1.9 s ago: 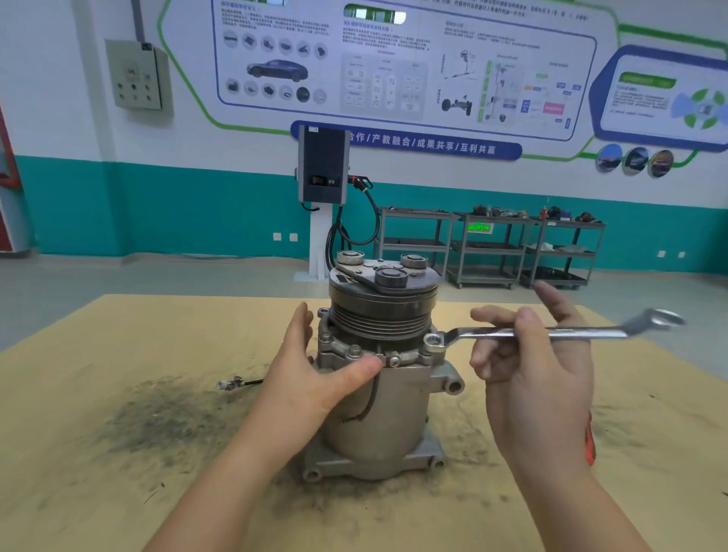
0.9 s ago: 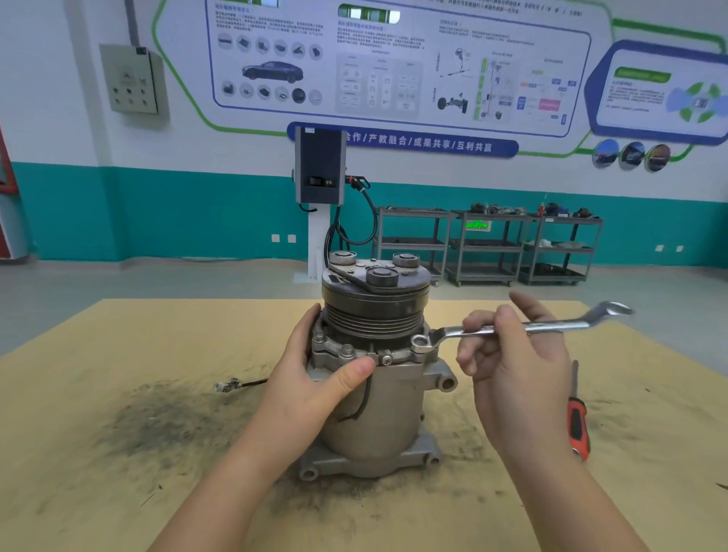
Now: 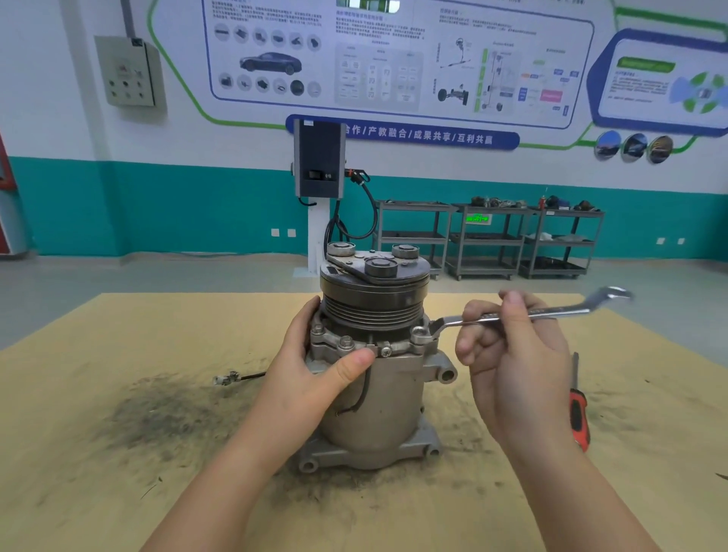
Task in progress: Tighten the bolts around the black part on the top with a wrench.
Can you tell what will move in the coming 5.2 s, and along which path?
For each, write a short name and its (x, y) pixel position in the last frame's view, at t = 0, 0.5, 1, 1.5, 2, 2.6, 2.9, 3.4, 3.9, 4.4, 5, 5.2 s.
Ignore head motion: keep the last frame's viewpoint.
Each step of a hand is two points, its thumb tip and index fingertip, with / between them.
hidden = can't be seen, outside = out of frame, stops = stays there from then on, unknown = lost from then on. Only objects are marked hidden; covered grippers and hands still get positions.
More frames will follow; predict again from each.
silver offset ring wrench: (526, 314) (455, 414) (514, 313) (509, 295) (480, 302) (498, 293) (459, 275) (493, 282) (489, 283) (472, 289) (507, 316) (492, 325)
metal compressor with black pulley: (371, 360) (372, 360) (371, 358) (370, 358) (372, 352) (380, 324) (377, 319) (381, 319) (384, 320) stops
left hand: (365, 358)/(331, 296) (374, 352)/(332, 294) (364, 357)/(322, 290) (362, 358)/(318, 281) (416, 389)/(310, 294) (402, 340)/(334, 279) (398, 334)/(339, 280) (402, 330)/(334, 276) (408, 331)/(337, 274) (408, 332)/(341, 281) (408, 333)/(346, 286) (409, 333)/(349, 286)
right hand: (511, 293)/(503, 299) (419, 362)/(407, 367) (495, 294)/(482, 302) (474, 291)/(465, 286) (488, 284)/(490, 297) (446, 287)/(457, 296) (446, 242)/(421, 285) (514, 241)/(472, 258) (490, 249)/(479, 278) (471, 266)/(469, 275) (495, 274)/(477, 297) (464, 279)/(439, 308)

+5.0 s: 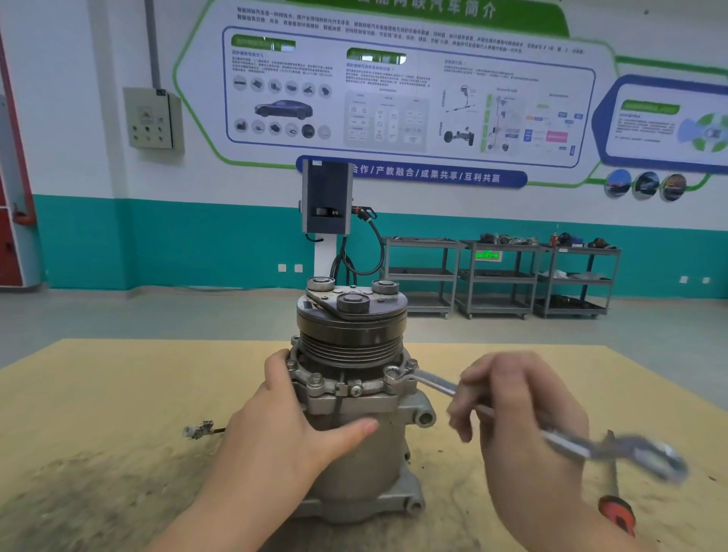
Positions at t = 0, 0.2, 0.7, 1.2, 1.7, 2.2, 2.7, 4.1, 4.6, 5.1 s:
silver offset ring wrench: (512, 420) (486, 452) (492, 364) (513, 417) (497, 366) (466, 470) (495, 361) (503, 355) (486, 363) (374, 428)
left hand: (378, 423)/(301, 353) (379, 424)/(306, 353) (381, 433)/(303, 360) (383, 424)/(303, 360) (376, 433)/(306, 353) (380, 420)/(304, 363) (379, 427)/(305, 361) (376, 416)/(302, 344) (376, 416)/(303, 351) (370, 404)/(302, 362)
right hand: (493, 352)/(467, 387) (439, 372)/(407, 409) (467, 337)/(453, 325) (443, 362)/(433, 354) (470, 341)/(460, 327) (399, 403)/(386, 399) (466, 343)/(459, 333) (479, 329)/(473, 319) (461, 341)/(460, 331) (349, 350)/(354, 353)

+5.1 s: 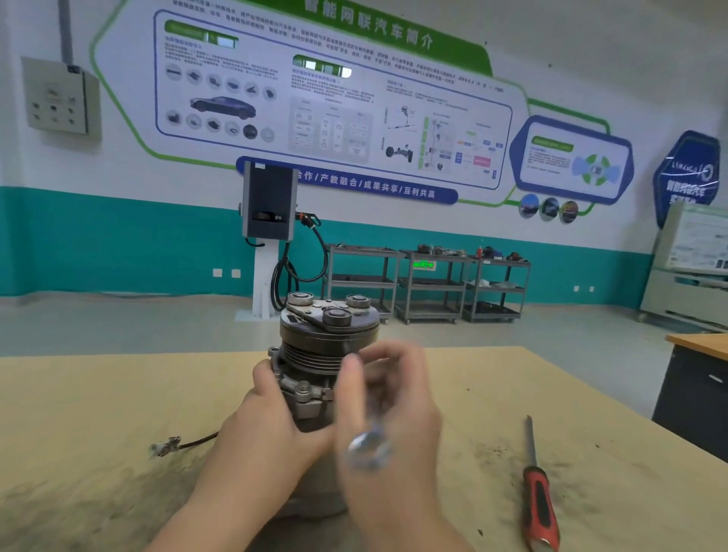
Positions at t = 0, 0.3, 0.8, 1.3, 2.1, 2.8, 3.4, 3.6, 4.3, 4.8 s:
silver offset ring wrench: (370, 423) (467, 360) (465, 392) (485, 372) (455, 365) (462, 378) (463, 392) (468, 378) (489, 389) (425, 352)
metal compressor with black pulley: (326, 401) (329, 403) (326, 401) (325, 402) (326, 400) (324, 410) (319, 410) (320, 408) (312, 410) (309, 411)
left hand: (354, 405)/(284, 372) (356, 418)/(278, 375) (359, 416)/(288, 351) (314, 387)/(311, 387) (318, 411)/(299, 337) (390, 391)/(274, 354) (316, 403)/(294, 344) (312, 403)/(292, 343) (320, 405)/(288, 340) (321, 406)/(288, 339)
right hand: (344, 359)/(351, 362) (446, 342)/(438, 327) (443, 366)/(441, 360) (454, 347)/(450, 334) (431, 345)/(427, 337) (437, 356)/(434, 348) (441, 369)/(442, 364) (439, 359)/(434, 352) (460, 352)/(450, 339) (409, 339)/(408, 335)

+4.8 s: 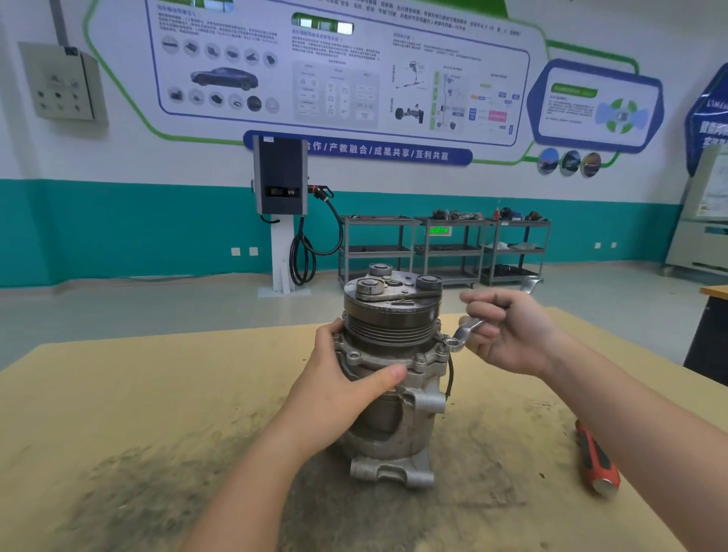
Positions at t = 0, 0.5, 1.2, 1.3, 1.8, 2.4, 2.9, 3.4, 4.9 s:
silver offset ring wrench: (483, 316) (488, 316) (514, 330) (517, 326) (540, 317) (543, 363) (555, 327) (498, 329) (552, 337)
left hand: (407, 369)/(354, 310) (407, 370)/(355, 313) (407, 372)/(355, 312) (408, 372)/(358, 314) (433, 351)/(346, 326) (431, 382)/(350, 315) (439, 381)/(329, 300) (415, 379)/(335, 312) (477, 386)/(367, 332)
right hand: (466, 305)/(465, 300) (472, 300)/(469, 296) (490, 316)/(489, 311) (499, 312)/(495, 307) (518, 302)/(514, 299) (522, 343)/(517, 338) (528, 305)/(518, 291) (479, 311)/(468, 311) (524, 323)/(519, 316)

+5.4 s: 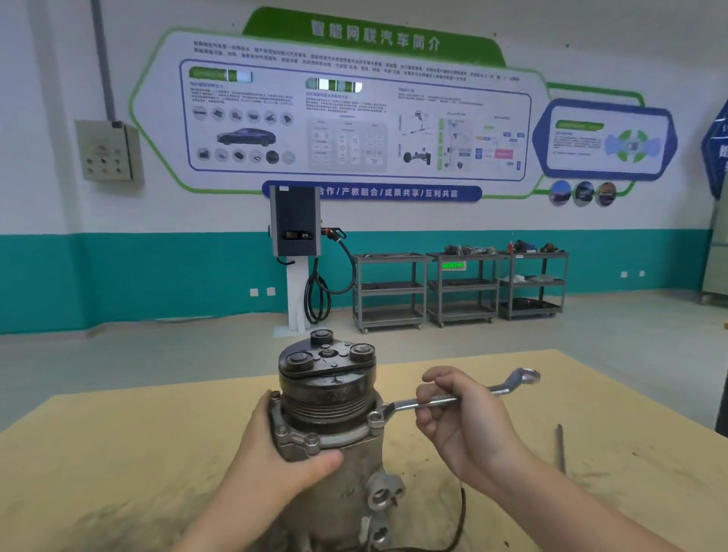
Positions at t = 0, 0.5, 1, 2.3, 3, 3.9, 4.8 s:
silver offset ring wrench: (453, 397) (459, 449) (462, 382) (461, 433) (451, 386) (451, 390) (455, 468)
metal compressor with black pulley: (332, 450) (330, 451) (328, 450) (332, 454) (331, 454) (330, 465) (327, 469)
left hand: (347, 473)/(307, 388) (340, 457)/(282, 371) (344, 483)/(246, 386) (328, 473)/(272, 410) (329, 473)/(275, 409) (337, 460)/(275, 402) (335, 472)/(278, 424)
right hand: (433, 384)/(423, 380) (438, 404)/(426, 409) (453, 360)/(441, 348) (435, 383)/(421, 389) (433, 378)/(428, 367) (430, 385)/(427, 373) (421, 408)/(415, 413)

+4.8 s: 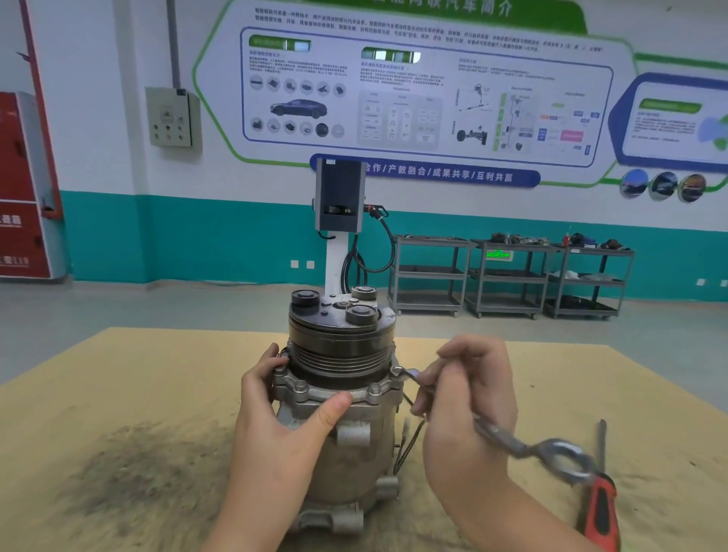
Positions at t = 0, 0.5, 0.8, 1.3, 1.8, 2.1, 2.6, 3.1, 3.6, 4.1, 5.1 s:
silver offset ring wrench: (478, 423) (495, 361) (492, 366) (501, 369) (475, 358) (493, 378) (520, 362) (467, 366) (503, 394) (509, 383) (498, 459)
metal compressor with black pulley: (339, 407) (342, 408) (341, 408) (338, 408) (329, 412) (329, 415) (334, 415) (333, 418) (324, 417) stops
left hand: (347, 412)/(294, 357) (345, 408)/(292, 359) (352, 406)/(292, 356) (369, 407)/(310, 371) (351, 412)/(265, 320) (351, 426)/(276, 335) (349, 428)/(276, 338) (355, 423)/(273, 339) (350, 417)/(258, 338) (370, 394)/(264, 358) (336, 393)/(303, 347)
right hand: (446, 359)/(438, 359) (470, 344)/(470, 326) (467, 344)/(463, 334) (481, 345)/(479, 340) (454, 345)/(452, 336) (468, 356)/(465, 350) (478, 341)/(486, 312) (444, 354)/(447, 345) (470, 366)/(465, 358) (483, 361)/(478, 347) (474, 407)/(466, 400)

